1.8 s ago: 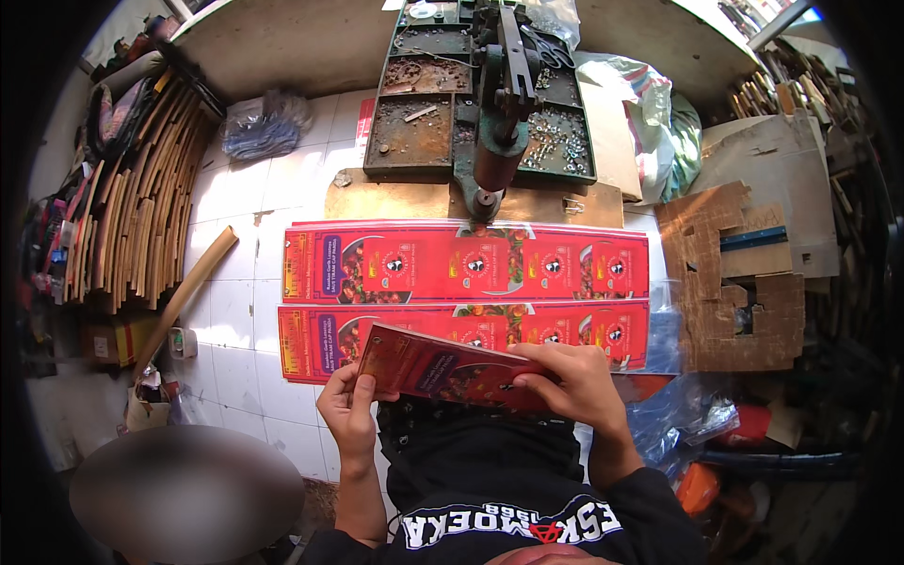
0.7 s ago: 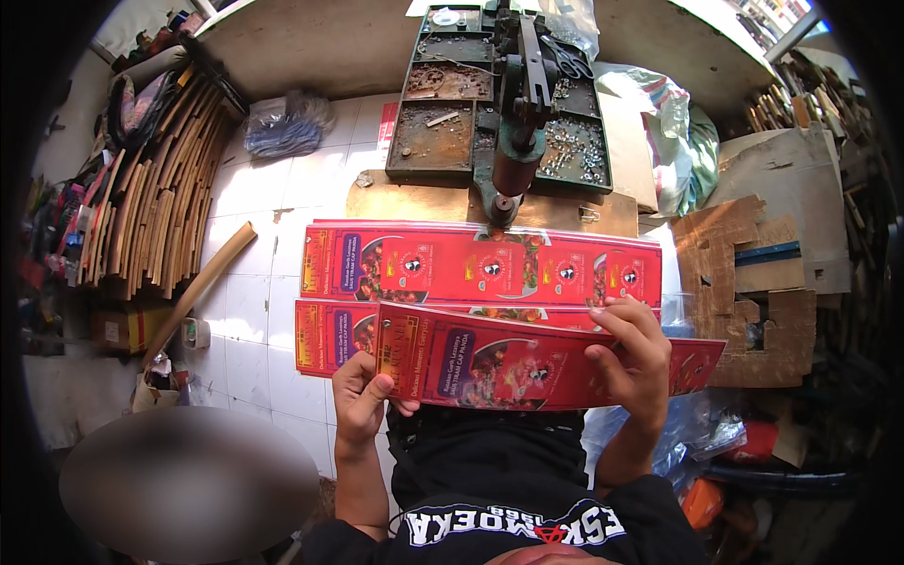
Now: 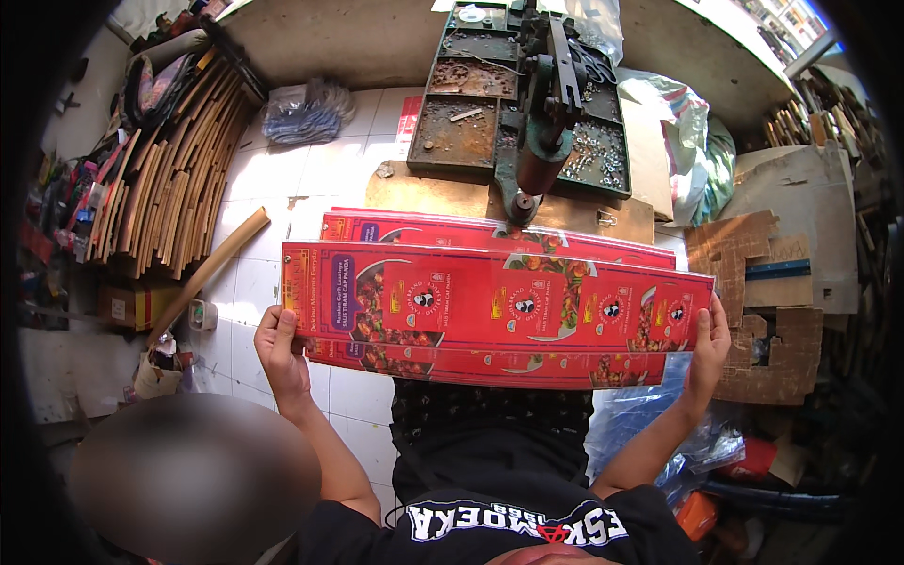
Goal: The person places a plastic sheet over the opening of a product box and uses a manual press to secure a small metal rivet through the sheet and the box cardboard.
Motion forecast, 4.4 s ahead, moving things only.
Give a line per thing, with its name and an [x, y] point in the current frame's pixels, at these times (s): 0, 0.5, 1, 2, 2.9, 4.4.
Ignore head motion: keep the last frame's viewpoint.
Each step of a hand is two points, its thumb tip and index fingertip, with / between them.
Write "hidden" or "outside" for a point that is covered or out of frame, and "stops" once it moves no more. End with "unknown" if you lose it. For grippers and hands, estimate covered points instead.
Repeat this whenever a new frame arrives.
red printed cardboard strip in plastic sleeve: [506, 301] [495, 267] [500, 261] [505, 253] [501, 263] [501, 265]
left hand: [283, 309]/[294, 315] [330, 265]/[306, 251] [333, 257]/[317, 247] [336, 248]/[316, 235] [333, 259]/[314, 246] [321, 257]/[280, 226]
right hand: [707, 308]/[709, 289] [657, 309]/[671, 286] [652, 294]/[674, 271] [647, 287]/[670, 265] [653, 293]/[676, 271] [668, 285]/[697, 271]

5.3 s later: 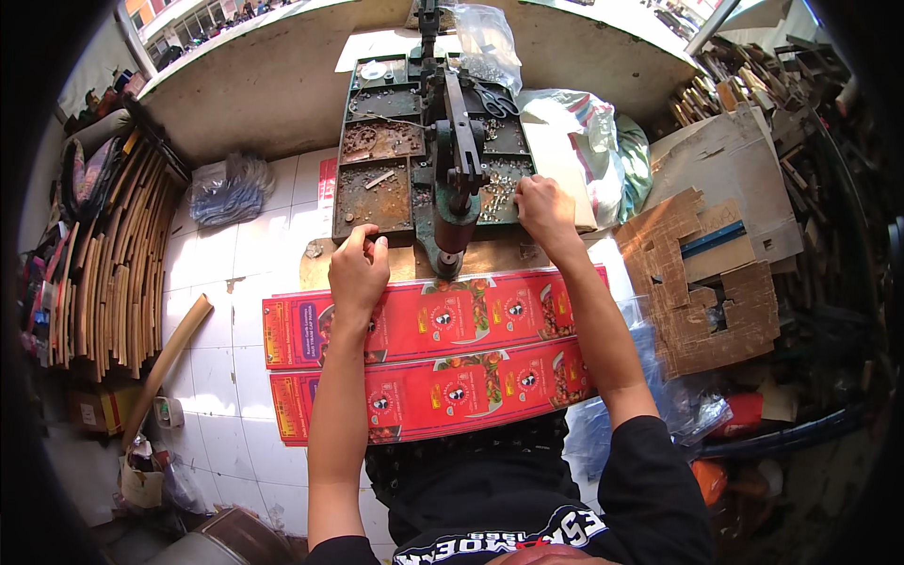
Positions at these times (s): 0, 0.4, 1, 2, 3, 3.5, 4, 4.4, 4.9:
small metal rivet: hidden hidden hidden [446, 280] [452, 261] stops
left hand: [382, 239]/[375, 231] [379, 240]/[374, 231] [425, 265]/[425, 252] [437, 285]/[441, 280] [432, 277]/[443, 258] [435, 274]/[445, 256] [436, 273]/[444, 256] [436, 267]/[440, 249] [434, 265]/[439, 250]
right hand: [518, 195]/[525, 195] [490, 222]/[499, 228] [460, 268]/[460, 265] [455, 283]/[453, 280] [459, 261]/[455, 251] [459, 260]/[457, 252] [508, 219]/[509, 210] [513, 195]/[515, 190] [514, 189]/[519, 192]

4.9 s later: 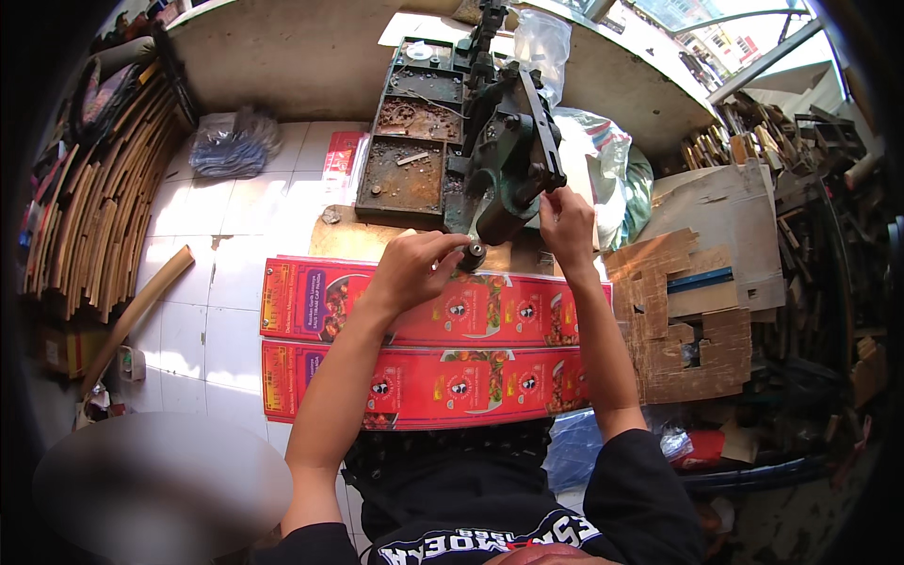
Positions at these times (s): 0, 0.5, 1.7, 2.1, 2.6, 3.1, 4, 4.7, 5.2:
red printed cardboard strip in plastic sleeve: [451, 386] [451, 386] [451, 386] [451, 386] [451, 386] [451, 386] [451, 389] [448, 388] [469, 357]
left hand: [458, 256]/[466, 241] [458, 259]/[469, 243] [460, 264]/[472, 246] [459, 266]/[473, 247] [456, 259]/[466, 234] [444, 241]/[450, 218] [262, 351]/[251, 331] [247, 374]/[244, 370] [221, 373]/[211, 320]
right hand: [543, 198]/[546, 201] [507, 250]/[509, 243] [496, 254]/[504, 246] [494, 257]/[499, 248] [510, 242]/[512, 232] [544, 212]/[545, 207] [603, 352]/[612, 346] [607, 367]/[614, 366] [723, 392]/[700, 379]

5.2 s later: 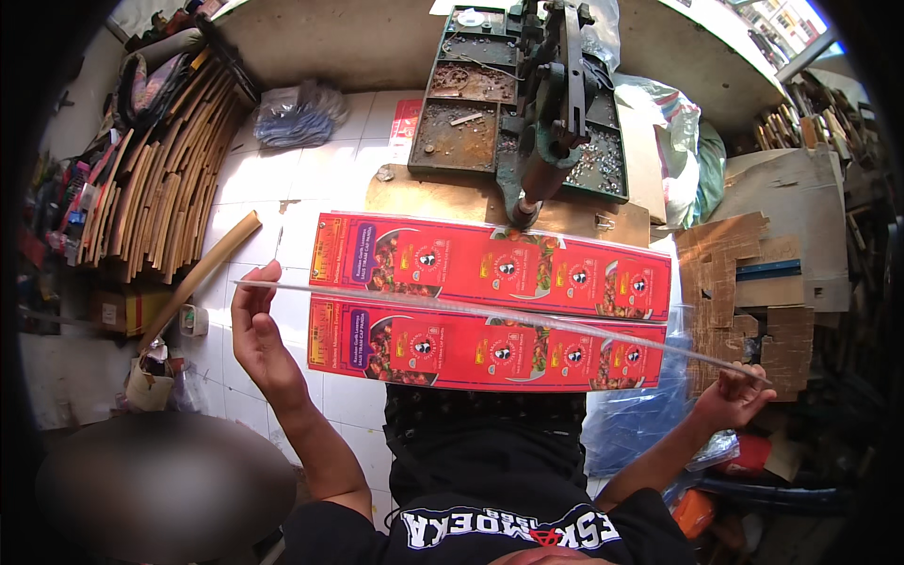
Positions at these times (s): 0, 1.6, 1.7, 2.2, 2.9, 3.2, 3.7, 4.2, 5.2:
red printed cardboard strip in plastic sleeve: [501, 314] [568, 322] [568, 322] [568, 321] [568, 319] [567, 320] [572, 324] [574, 324] [572, 332]
left hand: [256, 316]/[255, 270] [507, 246]/[518, 230] [507, 247]/[518, 230] [510, 245]/[519, 229] [508, 243]/[519, 227] [502, 234]/[519, 242] stops
right hand: [775, 393]/[753, 374] [621, 351]/[627, 367] [620, 351]/[628, 367] [621, 351]/[631, 372] [622, 351]/[631, 372] [621, 351]/[631, 371] [623, 346]/[629, 369] [623, 345]/[631, 370] [621, 359]/[626, 378]

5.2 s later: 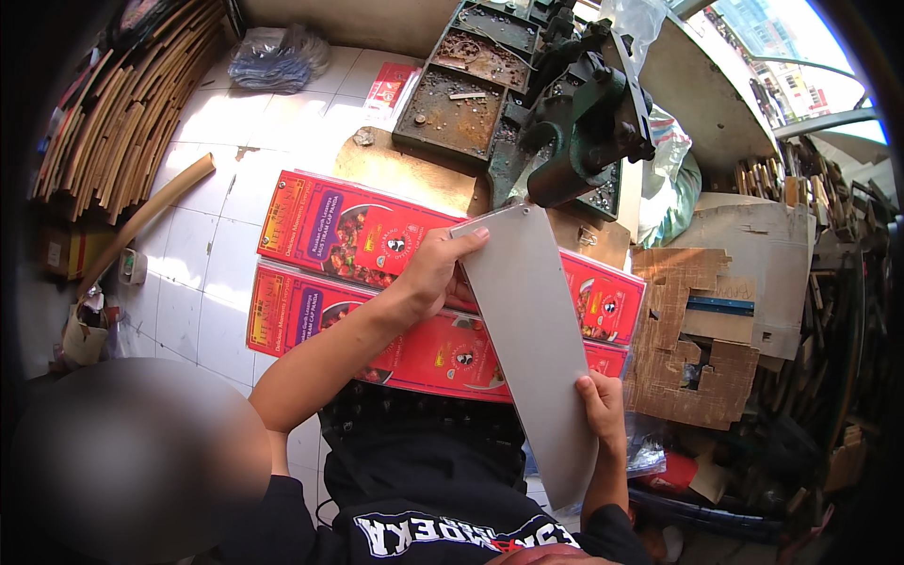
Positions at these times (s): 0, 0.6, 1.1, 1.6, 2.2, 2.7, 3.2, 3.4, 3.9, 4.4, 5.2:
red printed cardboard strip in plastic sleeve: [540, 346] [570, 355] [614, 369] [612, 377] [481, 400] [485, 389] [488, 387] [486, 388] [486, 390] [493, 390] [527, 370]
small metal rivet: [524, 212] hidden hidden hidden hidden hidden hidden hidden hidden hidden [522, 233]
small metal rivet: hidden hidden hidden hidden hidden hidden [532, 266] [539, 234] [535, 208] [524, 203] [519, 206]
left hand: [484, 231]/[500, 241] [500, 288]/[509, 268] [506, 332]/[517, 329] [497, 346]/[490, 362] [432, 286]/[434, 282] [437, 274]/[437, 274] [440, 274]/[438, 274] [439, 275]/[437, 275] [442, 275]/[438, 275] [443, 276]/[440, 274] [449, 266]/[457, 241]
right hand: [579, 377]/[579, 394] [631, 422]/[637, 408] [660, 415]/[651, 403] [651, 422]/[644, 412] [561, 412]/[542, 412] [551, 324]/[542, 294] [547, 263]/[528, 264] [549, 235]/[533, 232] [547, 213]/[535, 205] [522, 205]/[516, 198] [546, 412]/[572, 361]

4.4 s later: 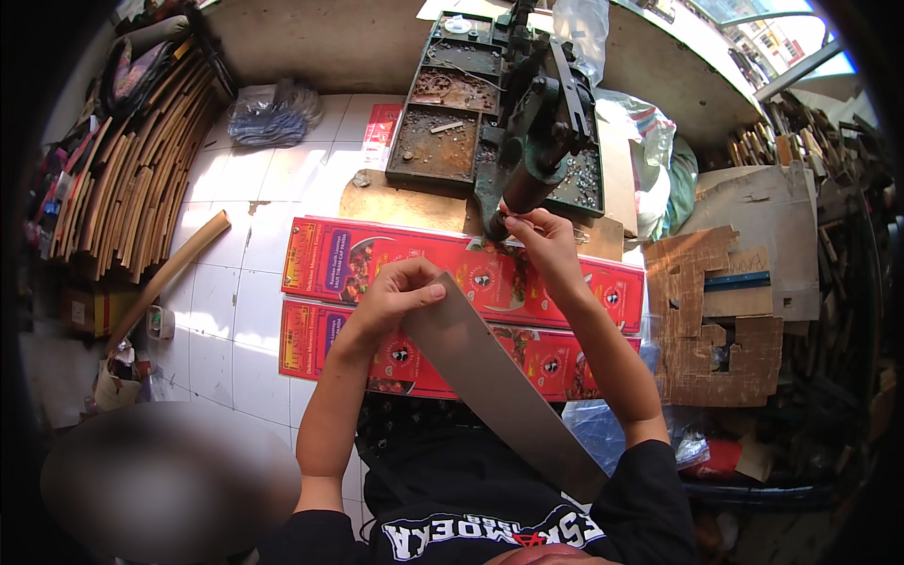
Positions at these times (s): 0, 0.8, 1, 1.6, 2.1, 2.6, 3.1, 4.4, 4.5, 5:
red printed cardboard strip in plastic sleeve: [501, 387] [533, 366] [551, 356] [555, 333] [556, 331] [555, 332] [555, 332] [555, 334] [556, 343] [573, 334]
small metal rivet: hidden [508, 242] [540, 229] hidden hidden hidden hidden hidden [555, 208] hidden
left hand: [441, 291]/[439, 290] [445, 281]/[451, 259] [473, 268]/[472, 240] [488, 245]/[479, 214] [488, 246]/[484, 220] [489, 246]/[484, 220] [492, 242]/[486, 213] [494, 245]/[482, 210] [495, 250]/[485, 214] [493, 240]/[514, 247]
right hand: [505, 217]/[500, 212] [563, 406]/[579, 353] [579, 387]/[593, 336] [581, 364]/[594, 316] unknown

